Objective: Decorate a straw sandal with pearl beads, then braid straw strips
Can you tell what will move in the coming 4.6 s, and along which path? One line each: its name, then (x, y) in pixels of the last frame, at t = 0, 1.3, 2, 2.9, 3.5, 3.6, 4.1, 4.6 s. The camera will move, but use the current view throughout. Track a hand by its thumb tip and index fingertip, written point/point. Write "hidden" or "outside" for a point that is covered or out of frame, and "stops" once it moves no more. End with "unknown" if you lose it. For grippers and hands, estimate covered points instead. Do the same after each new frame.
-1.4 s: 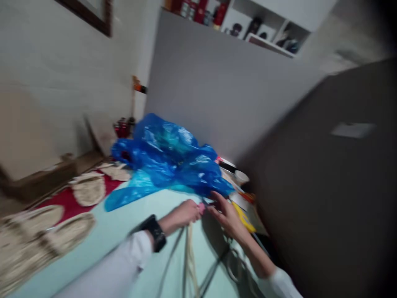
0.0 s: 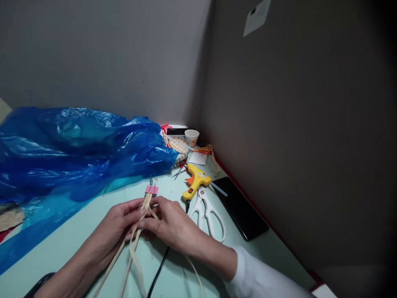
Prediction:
straw strips bunched in a pink binder clip: (145, 208) (146, 206) (146, 201) (149, 203) (148, 203) (148, 203) (152, 201) (153, 200)
left hand: (154, 209)/(156, 201) (153, 207)/(150, 202) (148, 207)/(146, 205) (153, 205)/(148, 215) (153, 206)/(154, 212) (153, 206)/(156, 211) (158, 201)/(151, 198) (160, 195)/(148, 205)
right hand: (139, 223)/(140, 212) (154, 204)/(152, 212) (154, 196)/(153, 210) (154, 196)/(149, 200) (152, 199)/(147, 210) (152, 200)/(146, 210) (154, 198)/(147, 202) (161, 199)/(155, 208)

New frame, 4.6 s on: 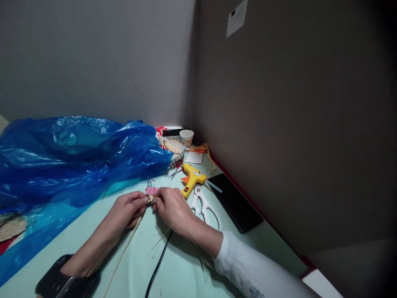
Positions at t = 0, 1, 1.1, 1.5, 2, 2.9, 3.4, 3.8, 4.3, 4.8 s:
straw strips bunched in a pink binder clip: (150, 200) (139, 212) (137, 213) (147, 201) (147, 203) stops
right hand: (158, 199)/(152, 208) (151, 215)/(148, 211) (147, 219)/(144, 215) (148, 198)/(150, 202) (152, 202)/(149, 209) (153, 200)/(150, 203) (154, 200)/(149, 206) (153, 200)/(150, 205) (153, 197)/(150, 202) (153, 199)/(151, 206)

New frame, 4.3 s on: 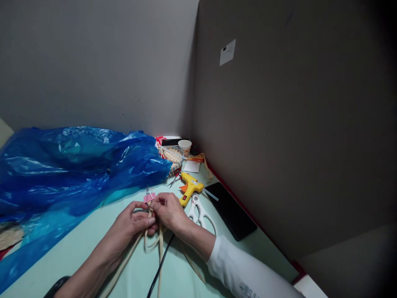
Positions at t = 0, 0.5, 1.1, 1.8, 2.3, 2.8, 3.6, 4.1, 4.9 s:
left hand: (157, 215)/(148, 209) (151, 218)/(147, 222) (156, 207)/(146, 217) (154, 211)/(148, 217) (152, 212)/(149, 214) (149, 211)/(145, 212) (148, 215)/(145, 221) (152, 217)/(145, 235) (151, 216)/(145, 231)
right hand: (153, 205)/(150, 211) (152, 207)/(151, 214) (157, 209)/(151, 216) (149, 234)/(145, 225) (148, 213)/(147, 211) (150, 213)/(145, 220) (151, 214)/(145, 218) (152, 213)/(145, 222) (151, 212)/(143, 217)

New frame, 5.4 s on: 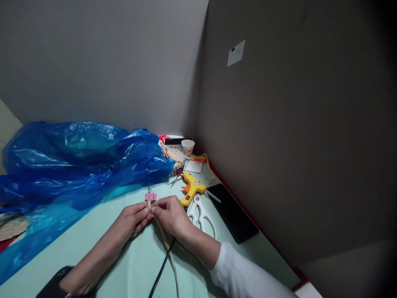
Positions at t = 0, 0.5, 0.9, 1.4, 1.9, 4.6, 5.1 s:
straw strips bunched in a pink binder clip: (150, 209) (148, 213) (146, 214) (144, 215) (146, 213) (148, 213) (148, 217)
left hand: (158, 206)/(153, 213) (155, 210)/(146, 224) (151, 209)/(148, 219) (152, 212)/(148, 220) (150, 217)/(145, 214) (153, 213)/(145, 222) (149, 216)/(144, 224)
right hand: (153, 209)/(144, 214) (154, 216)/(153, 221) (145, 244)/(140, 226) (149, 209)/(146, 213) (150, 216)/(146, 229) (157, 217)/(153, 222) (156, 236)/(150, 235)

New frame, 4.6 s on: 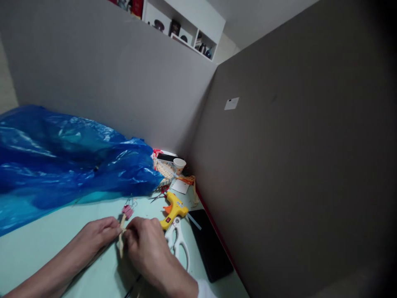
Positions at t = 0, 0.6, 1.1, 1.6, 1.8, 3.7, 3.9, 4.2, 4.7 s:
left hand: (128, 226)/(115, 236) (123, 229)/(113, 238) (123, 229)/(118, 235) (124, 230)/(121, 234) (122, 234)/(120, 230) (104, 272)/(131, 248) (118, 241)/(113, 258) (124, 233)/(128, 224) (121, 233)/(118, 238)
right hand: (131, 232)/(123, 238) (122, 255)/(116, 253) outside (120, 230)/(115, 238) (123, 232)/(116, 248) (117, 238)/(117, 250) (118, 237)/(115, 251) (116, 232)/(106, 251) (120, 238)/(120, 235)

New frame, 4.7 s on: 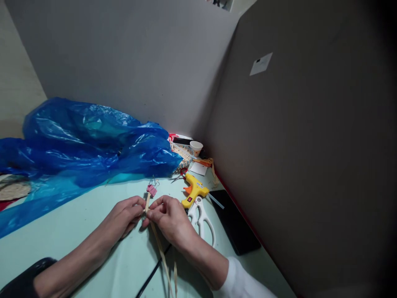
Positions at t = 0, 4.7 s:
left hand: (148, 208)/(146, 213) (153, 211)/(155, 209)
right hand: (148, 213)/(148, 211) (146, 210)/(135, 223)

